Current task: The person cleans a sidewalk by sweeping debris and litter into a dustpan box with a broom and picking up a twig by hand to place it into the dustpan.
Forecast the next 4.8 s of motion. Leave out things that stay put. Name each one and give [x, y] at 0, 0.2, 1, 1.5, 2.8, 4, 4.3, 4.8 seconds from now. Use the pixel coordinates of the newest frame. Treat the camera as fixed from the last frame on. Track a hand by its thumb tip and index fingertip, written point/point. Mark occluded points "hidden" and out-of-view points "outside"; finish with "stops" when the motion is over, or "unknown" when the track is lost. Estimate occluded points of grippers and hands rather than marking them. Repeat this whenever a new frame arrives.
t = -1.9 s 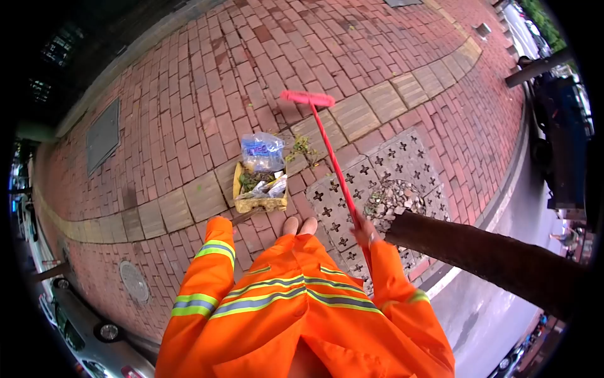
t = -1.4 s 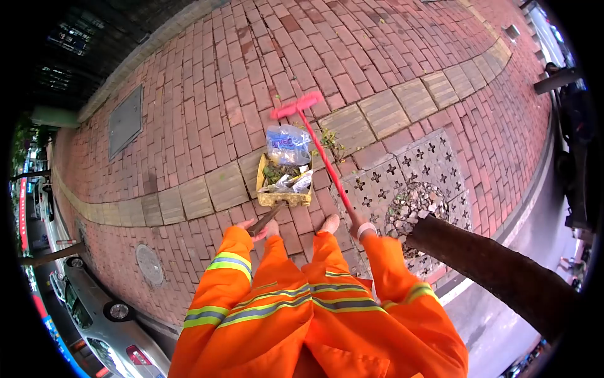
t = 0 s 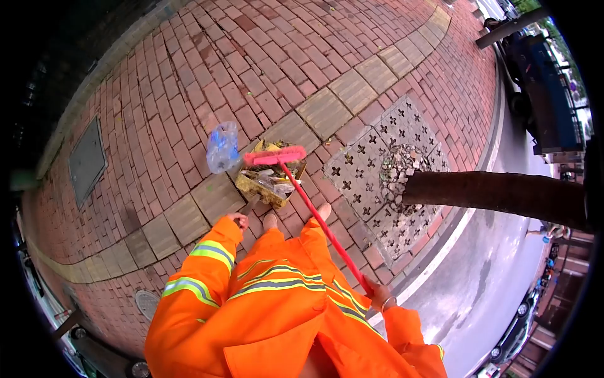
red broom: [318, 219] [320, 193] [346, 206] [301, 253] [296, 134] [315, 156] [368, 176] [435, 77]
yellow dustpan box with wooden handle: [270, 180] [265, 183] [250, 201] [246, 195] [243, 200] [253, 172] [284, 154] [337, 72]
clear plastic bag with blue print: [223, 147] [223, 147] [223, 147] [223, 147] [273, 99] [250, 114] [290, 132] [349, 53]
left hand: [244, 215]/[241, 217] [238, 223]/[238, 225] [219, 228]/[218, 231] [214, 218]/[214, 221] [216, 230]/[214, 232] [232, 203]/[230, 208] [260, 174]/[258, 177] [319, 81]/[316, 83]
right hand: [363, 292]/[363, 272] [349, 266]/[350, 245] [345, 261]/[351, 242] [324, 314]/[326, 292] [314, 196]/[312, 174] [353, 212]/[347, 190] [412, 207]/[399, 192] [447, 87]/[445, 89]

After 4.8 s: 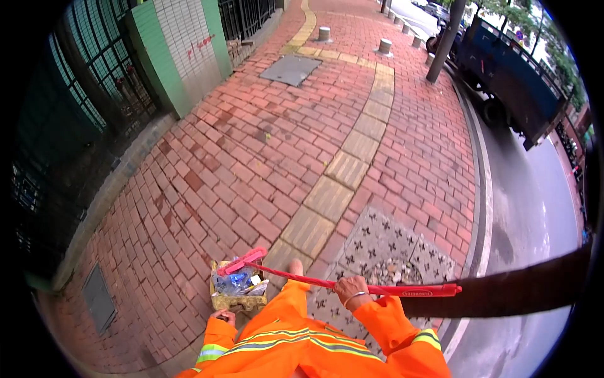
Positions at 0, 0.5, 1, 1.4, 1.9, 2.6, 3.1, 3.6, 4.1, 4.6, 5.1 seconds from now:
red broom: [326, 283] [357, 184] [371, 108] [377, 84] [361, 72] [308, 56] [262, 48] outside outside [209, 15] [225, 49]
yellow dustpan box with wooden handle: [239, 288] [288, 175] [323, 116] [329, 104] [327, 79] [290, 61] [260, 70] [255, 77] [255, 74] [250, 76] [247, 71]
clear plastic bag with blue print: [233, 282] [284, 172] [314, 116] [321, 104] [322, 77] [285, 59] [252, 67] [246, 71] [246, 67] [241, 66] [238, 62]
small yellow drink carton: hidden outside outside outside outside outside outside outside outside [173, 31] [217, 68]
left hand: [222, 308]/[220, 311] [268, 183]/[268, 187] [309, 120]/[309, 123] [317, 103]/[318, 105] [324, 85]/[326, 86] [297, 64]/[299, 66] [266, 72]/[268, 73] [261, 81]/[262, 80] [259, 79]/[261, 78] [262, 78]/[264, 77] [259, 72]/[260, 72]
right hand: [344, 289]/[344, 290] [391, 201]/[391, 203] [408, 117]/[408, 118] [400, 85]/[399, 87] [387, 71]/[388, 71] [332, 47]/[332, 47] [296, 38]/[298, 39] [253, 7]/[252, 6] outside [240, 24]/[243, 25] [258, 38]/[261, 38]

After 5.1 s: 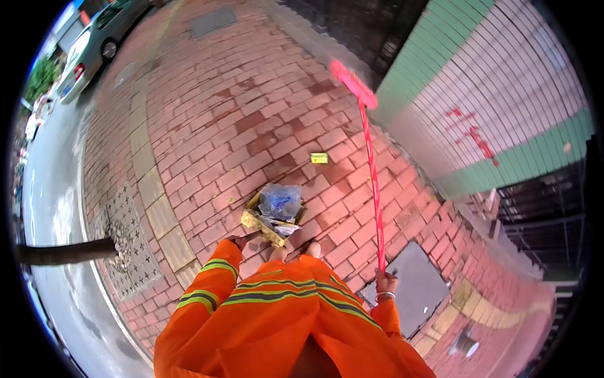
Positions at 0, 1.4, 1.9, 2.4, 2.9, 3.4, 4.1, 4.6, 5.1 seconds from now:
red broom: [374, 180] hidden [311, 288] [390, 357] [426, 374] outside outside outside outside
yellow dustpan box with wooden handle: [273, 218] hidden [267, 231] [332, 278] [424, 316] [460, 344] outside outside outside
clear plastic bag with blue print: [280, 202] hidden [266, 223] [335, 274] [430, 310] [465, 340] outside outside outside
small yellow drink carton: [319, 158] hidden hidden hidden hidden hidden [442, 369] [438, 374] [438, 373]

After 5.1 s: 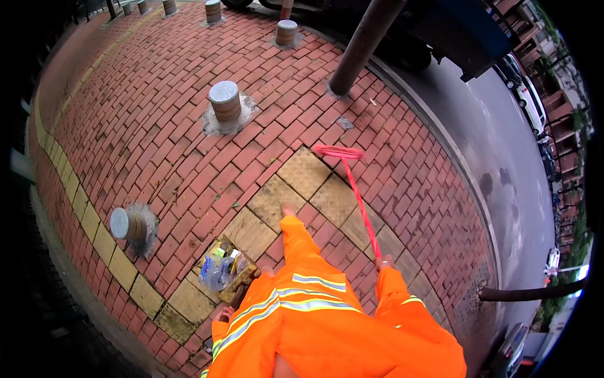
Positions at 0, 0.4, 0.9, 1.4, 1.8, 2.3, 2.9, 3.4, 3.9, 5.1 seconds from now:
red broom: [361, 208] [377, 171] [331, 78] [302, 140] [240, 174] [204, 198] [215, 203] [188, 172] [234, 217] [239, 270]
yellow dustpan box with wooden handle: [227, 271] [233, 248] [236, 237] [226, 246] [213, 251] [204, 272] [199, 275] [194, 271] [205, 291] [220, 305]
clear plastic bag with blue print: [216, 271] [222, 260] [222, 257] [217, 263] [210, 262] [203, 275] [199, 278] [197, 275] [203, 287] [211, 296]
small yellow drink carton: [218, 253] [225, 232] [225, 222] [218, 230] [207, 235] [196, 256] [190, 260] [187, 256] hidden hidden
left hand: [223, 304]/[222, 307] [228, 294]/[228, 295] [229, 292]/[231, 291] [226, 312]/[230, 312] [223, 315]/[223, 313] [229, 326]/[226, 328] [224, 328]/[223, 328] [221, 332]/[223, 329] [227, 323]/[227, 322] [243, 345]/[245, 342]
right hand: [372, 258]/[380, 261] [374, 197]/[376, 197] [333, 94]/[336, 89] [362, 189]/[354, 171] [315, 192]/[296, 180] [258, 213]/[251, 207] [284, 211]/[272, 199] [215, 184]/[212, 179] [303, 220]/[286, 208] [307, 251]/[283, 253]

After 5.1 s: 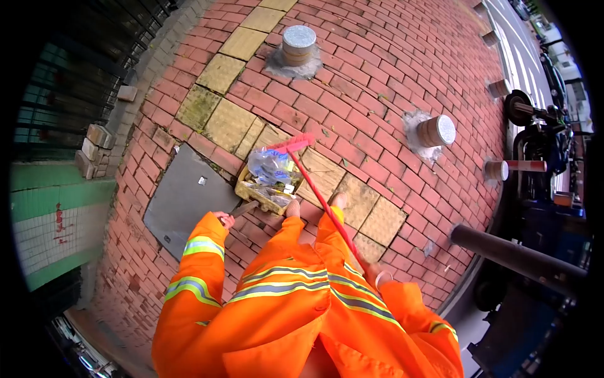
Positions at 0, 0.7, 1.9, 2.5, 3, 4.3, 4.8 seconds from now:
red broom: [326, 206] [328, 208] [322, 216] [314, 168] [317, 229] [313, 177] [303, 226]
yellow dustpan box with wooden handle: [269, 182] [261, 185] [258, 192] [261, 196] [261, 194] [257, 192] [253, 199]
clear plastic bag with blue print: [270, 164] [270, 166] [267, 165] [273, 157] [263, 194] [283, 154] [261, 194]
left hand: [225, 215]/[229, 216] [214, 221]/[216, 222] [215, 234]/[218, 235] [226, 233]/[230, 234] [232, 240]/[235, 241] [236, 238]/[234, 241] [237, 234]/[235, 239]
right hand: [366, 274]/[358, 251] [362, 292]/[359, 274] [360, 297]/[356, 278] [346, 221]/[337, 197] [392, 289]/[379, 267] [349, 249]/[346, 223] [373, 283]/[362, 260]

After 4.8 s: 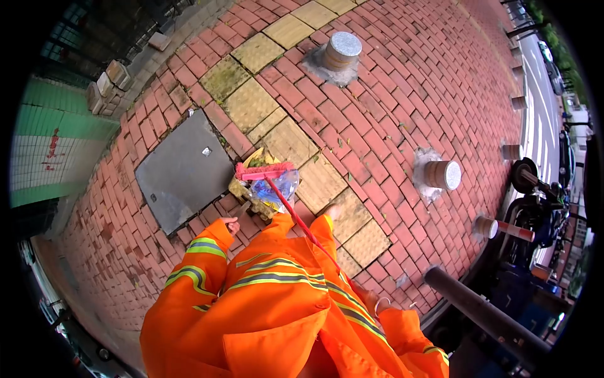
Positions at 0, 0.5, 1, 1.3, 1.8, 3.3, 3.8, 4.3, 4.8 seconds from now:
red broom: [304, 229] [313, 176] [309, 233] [350, 234] [401, 136] outside outside outside outside
yellow dustpan box with wooden handle: [261, 187] [261, 185] [260, 186] [269, 180] [303, 102] outside outside outside outside
clear plastic bag with blue print: [275, 186] [288, 173] [274, 191] [284, 183] [299, 106] outside outside outside outside
left hand: [235, 217]/[231, 222] [231, 226]/[227, 228] [239, 218]/[233, 221] [241, 216]/[235, 218] [271, 124]/[270, 132] outside outside outside outside
right hand: [355, 300]/[351, 276] [355, 245]/[350, 225] [367, 299]/[362, 279] [396, 275]/[396, 260] [439, 158]/[437, 158] [465, 8]/[463, 9] outside outside outside

